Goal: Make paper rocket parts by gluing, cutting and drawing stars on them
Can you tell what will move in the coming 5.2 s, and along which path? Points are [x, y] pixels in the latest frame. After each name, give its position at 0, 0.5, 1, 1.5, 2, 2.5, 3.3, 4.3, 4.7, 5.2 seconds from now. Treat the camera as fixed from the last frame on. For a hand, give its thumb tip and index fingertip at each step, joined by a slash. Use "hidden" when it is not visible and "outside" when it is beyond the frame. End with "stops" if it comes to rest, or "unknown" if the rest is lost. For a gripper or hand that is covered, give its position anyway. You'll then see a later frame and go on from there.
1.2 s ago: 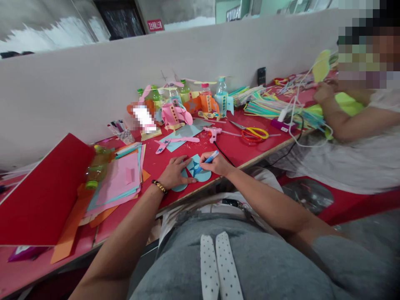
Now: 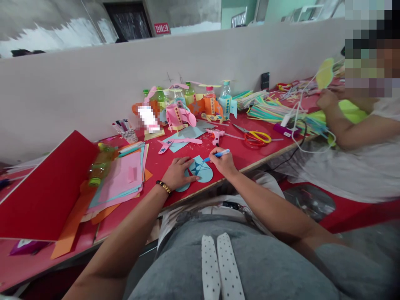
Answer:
right hand: [211, 155]/[211, 157] [210, 156]/[210, 159] [208, 159]/[209, 162] [207, 158]/[208, 162] [208, 158]/[209, 160] [208, 158]/[209, 161] stops

